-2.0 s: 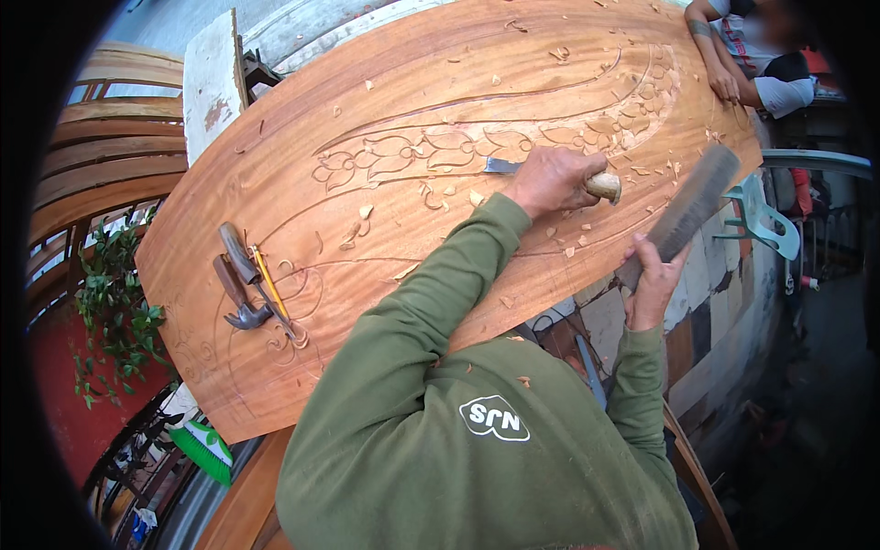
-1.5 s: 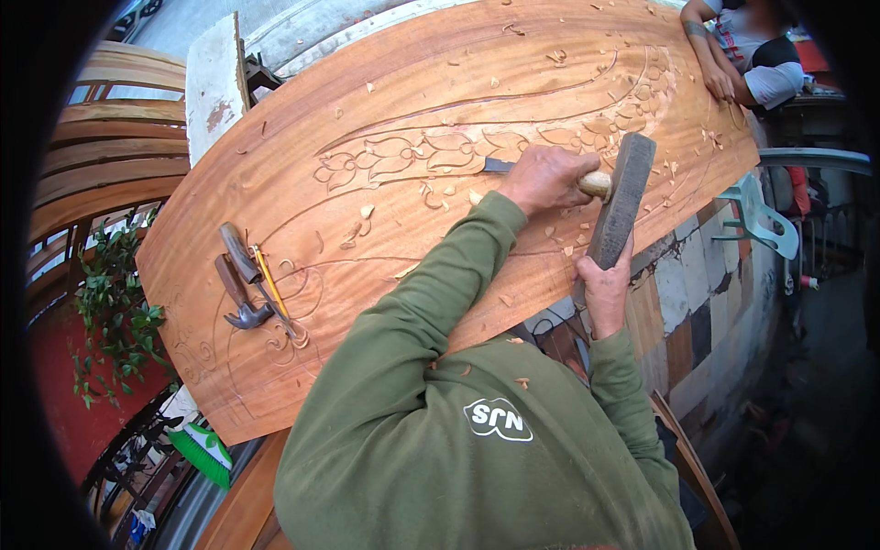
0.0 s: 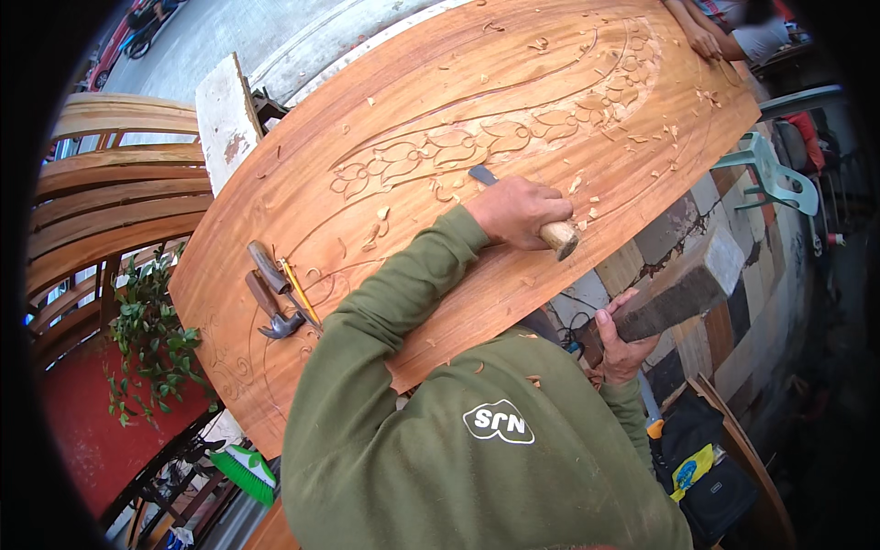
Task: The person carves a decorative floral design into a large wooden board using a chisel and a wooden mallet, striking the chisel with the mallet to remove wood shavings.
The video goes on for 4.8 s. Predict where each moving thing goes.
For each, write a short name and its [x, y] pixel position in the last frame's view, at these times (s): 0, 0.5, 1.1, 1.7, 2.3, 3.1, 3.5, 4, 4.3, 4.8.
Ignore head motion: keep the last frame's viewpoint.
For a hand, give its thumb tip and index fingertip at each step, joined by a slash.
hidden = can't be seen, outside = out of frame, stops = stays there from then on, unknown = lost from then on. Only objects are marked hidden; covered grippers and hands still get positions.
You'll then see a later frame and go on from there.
chisel with wooden handle: [523, 212] [512, 219] [501, 222] [489, 215] [499, 221] [484, 224] [480, 208] [481, 222] [469, 225] [469, 222]
dark wooden block mallet: [667, 296] [563, 352] [532, 371] [528, 296] [537, 358] [507, 346] [514, 273] [517, 341] [533, 395] [489, 291]
left hand: [555, 239]/[557, 221] [535, 252]/[536, 232] [514, 256]/[522, 241] [512, 244]/[508, 231] [522, 259]/[526, 239] [498, 263]/[507, 244] [510, 234]/[504, 212] [506, 251]/[515, 236] [489, 251]/[497, 233] [484, 257]/[493, 240]
right hand: [597, 314]/[644, 287] [564, 294]/[598, 284] [545, 301]/[562, 283] [555, 287]/[580, 260] [546, 313]/[582, 300] [527, 297]/[545, 279] [540, 279]/[563, 251] [532, 322]/[564, 301] [524, 317]/[564, 319] [527, 280]/[535, 257]

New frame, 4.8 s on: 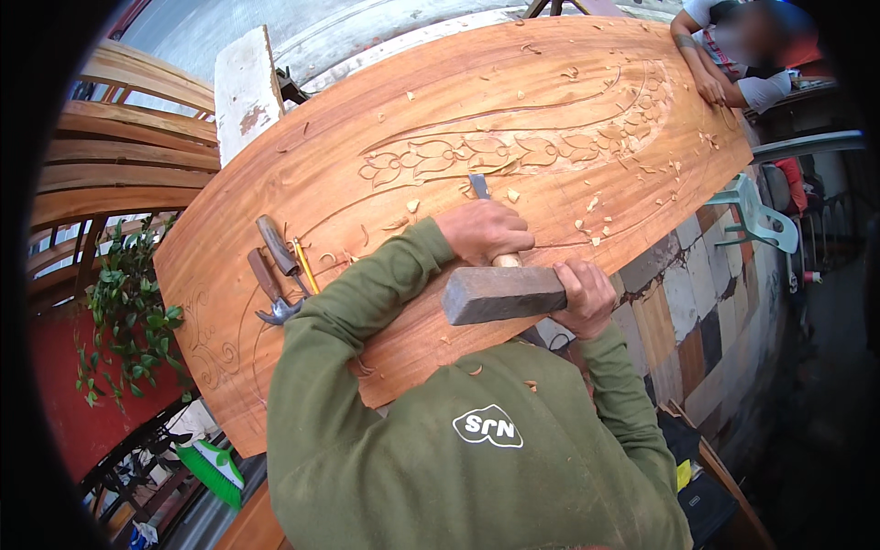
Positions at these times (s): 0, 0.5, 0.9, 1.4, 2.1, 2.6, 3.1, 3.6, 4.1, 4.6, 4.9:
chisel with wooden handle: [494, 227] [493, 225] [509, 230] [501, 227] [507, 223] [518, 231] [509, 228] [503, 188] [437, 180] [451, 155] [482, 109]
dark wooden block mallet: [510, 294] [511, 307] [530, 317] [512, 301] [533, 333] [553, 364] [520, 301] [540, 287] [630, 207] [638, 172] [643, 150]
left hand: [503, 262]/[516, 247] [505, 257]/[518, 242] [524, 263]/[532, 249] [513, 264]/[520, 250] [531, 252]/[533, 232] [534, 259]/[537, 246] [521, 261]/[526, 247] [534, 191]/[532, 183] [472, 163]/[459, 151] [436, 110]/[419, 112] [474, 59]/[475, 66]
right hand: [544, 287]/[560, 264] [545, 284]/[563, 262] [545, 306]/[582, 280] [548, 300]/[567, 272] [556, 300]/[586, 286] [558, 297]/[598, 291] [555, 290]/[576, 268] [564, 278]/[587, 249] [608, 254]/[625, 225] [621, 221]/[626, 192] [633, 195]/[641, 165]

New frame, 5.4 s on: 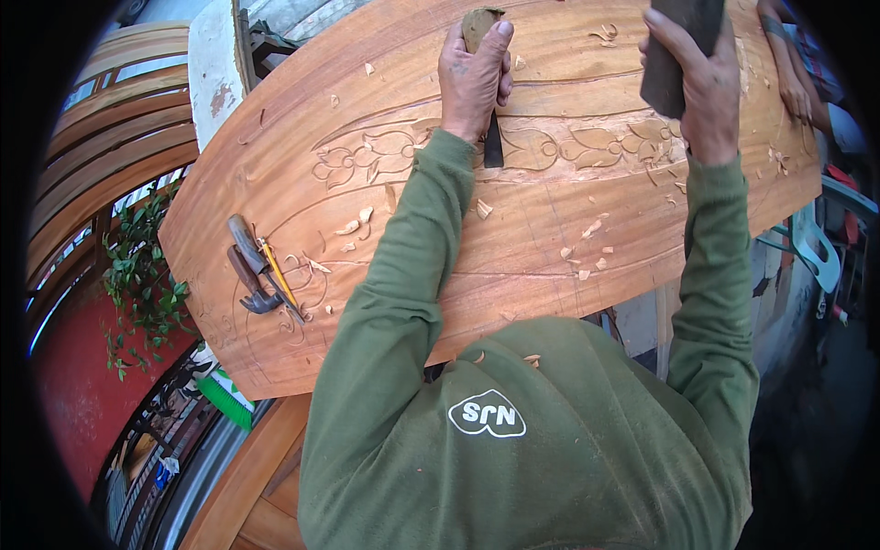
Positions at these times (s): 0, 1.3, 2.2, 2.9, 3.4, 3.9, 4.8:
chisel with wooden handle: [488, 89] [485, 93] [467, 93] [476, 95] [432, 93] [447, 93] [408, 99]
dark wooden block mallet: [681, 48] [505, 4] [602, 9] [502, 8] [572, 17] outside outside
left hand: [508, 26]/[501, 32] [514, 42]/[499, 46] [474, 26]/[478, 30] [499, 37]/[494, 44] [415, 32]/[433, 26] [460, 33]/[462, 39] [392, 33]/[417, 32]
right hand: [655, 25]/[665, 8] [590, 37]/outside [581, 30]/outside [574, 51]/outside [575, 61]/outside [532, 20]/outside [554, 36]/outside

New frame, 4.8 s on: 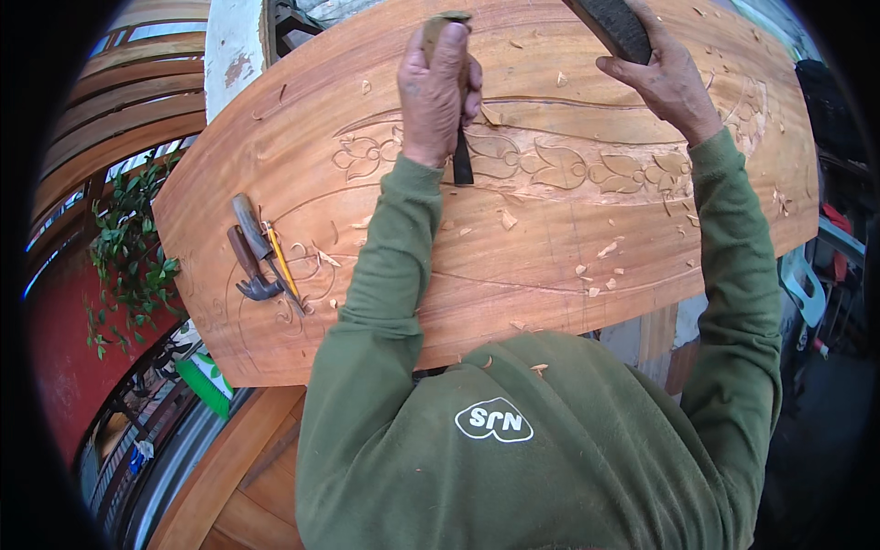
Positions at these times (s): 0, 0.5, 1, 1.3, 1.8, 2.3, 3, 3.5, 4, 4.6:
chisel with wooden handle: [454, 99] [476, 98] [476, 101] [474, 106] [470, 100] [481, 104] [479, 223] [469, 191] [431, 146] [452, 329]
dark wooden block mallet: [612, 25] [571, 16] [594, 11] [576, 15] [633, 22] [567, 16] [711, 201] [725, 241] [695, 189] [551, 163]
left hand: [453, 28]/[472, 32] [506, 42]/[501, 46] [509, 48]/[499, 51] [505, 54]/[497, 54] [483, 34]/[484, 37] [505, 49]/[502, 55] [516, 219]/[506, 171] [497, 183]/[503, 148] [473, 111]/[484, 80] [476, 320]/[488, 285]
right hand: [604, 62]/outside [584, 62]/outside [604, 46]/outside [587, 56]/outside [592, 29]/outside [581, 63]/outside [657, 233]/[697, 208] [673, 251]/[712, 259] [663, 236]/[704, 234] [598, 257]/[649, 240]

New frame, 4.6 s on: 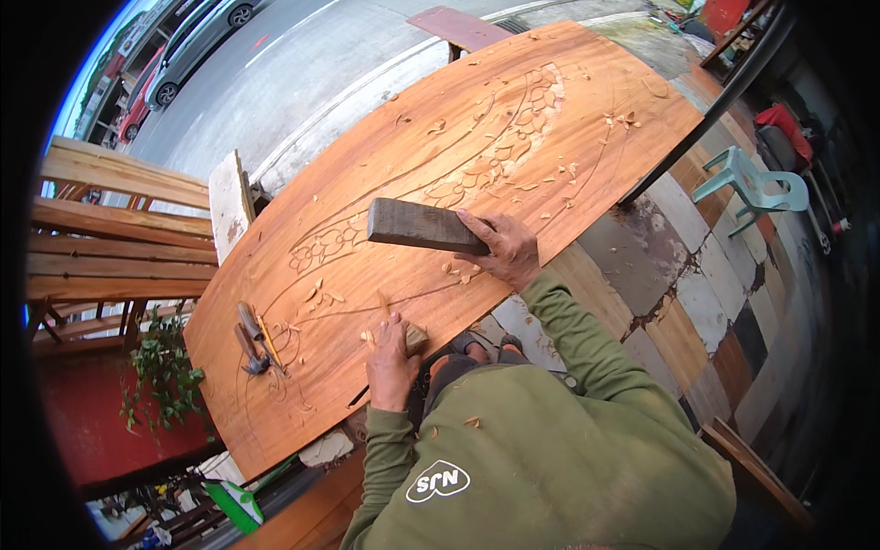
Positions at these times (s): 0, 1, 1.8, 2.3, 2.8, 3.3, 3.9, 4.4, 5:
chisel with wooden handle: [390, 366] [374, 375] [368, 369] [370, 347] [348, 338] [333, 327] [332, 322] stops
dark wooden block mallet: [430, 228] [465, 188] [452, 208] [464, 211] stops
left hand: [412, 357]/[404, 321] [394, 360]/[372, 338] [389, 355]/[373, 330] [389, 357]/[377, 335] [371, 330]/[354, 306] [356, 303]/[328, 280] [352, 298]/[323, 282] [343, 300]/[316, 286] [345, 299]/[318, 284]
right hand: [460, 256]/[460, 211] [476, 234]/[478, 192] [421, 242]/[445, 174] outside/[93, 476] [306, 409]/[256, 304] [546, 422]/[553, 393] [570, 424]/[571, 402] [568, 432]/[568, 418] [566, 441]/[566, 430]

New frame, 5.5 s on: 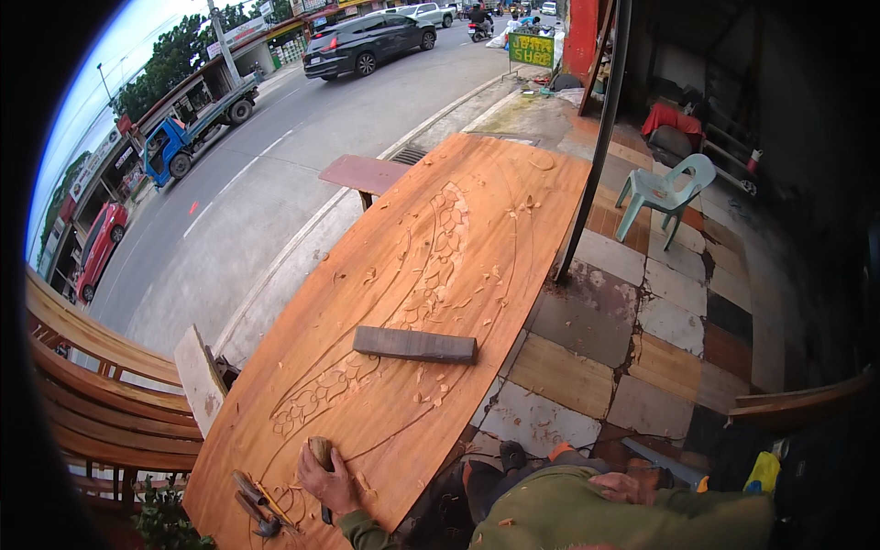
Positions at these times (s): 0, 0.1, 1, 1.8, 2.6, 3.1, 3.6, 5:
chisel with wooden handle: [323, 476] [319, 480] [326, 474] [326, 469] [327, 477] [329, 476] [287, 444] [281, 381]
dark wooden block mallet: [415, 345] [415, 345] [415, 345] [415, 345] [415, 345] [407, 347] [405, 348] [345, 289]
left hand: [333, 451]/[305, 443] [329, 453]/[301, 446] [338, 445]/[304, 440] [340, 444]/[309, 437] [347, 452]/[313, 440] [345, 454]/[322, 447] [297, 423]/[276, 417] [251, 355]/[266, 354]

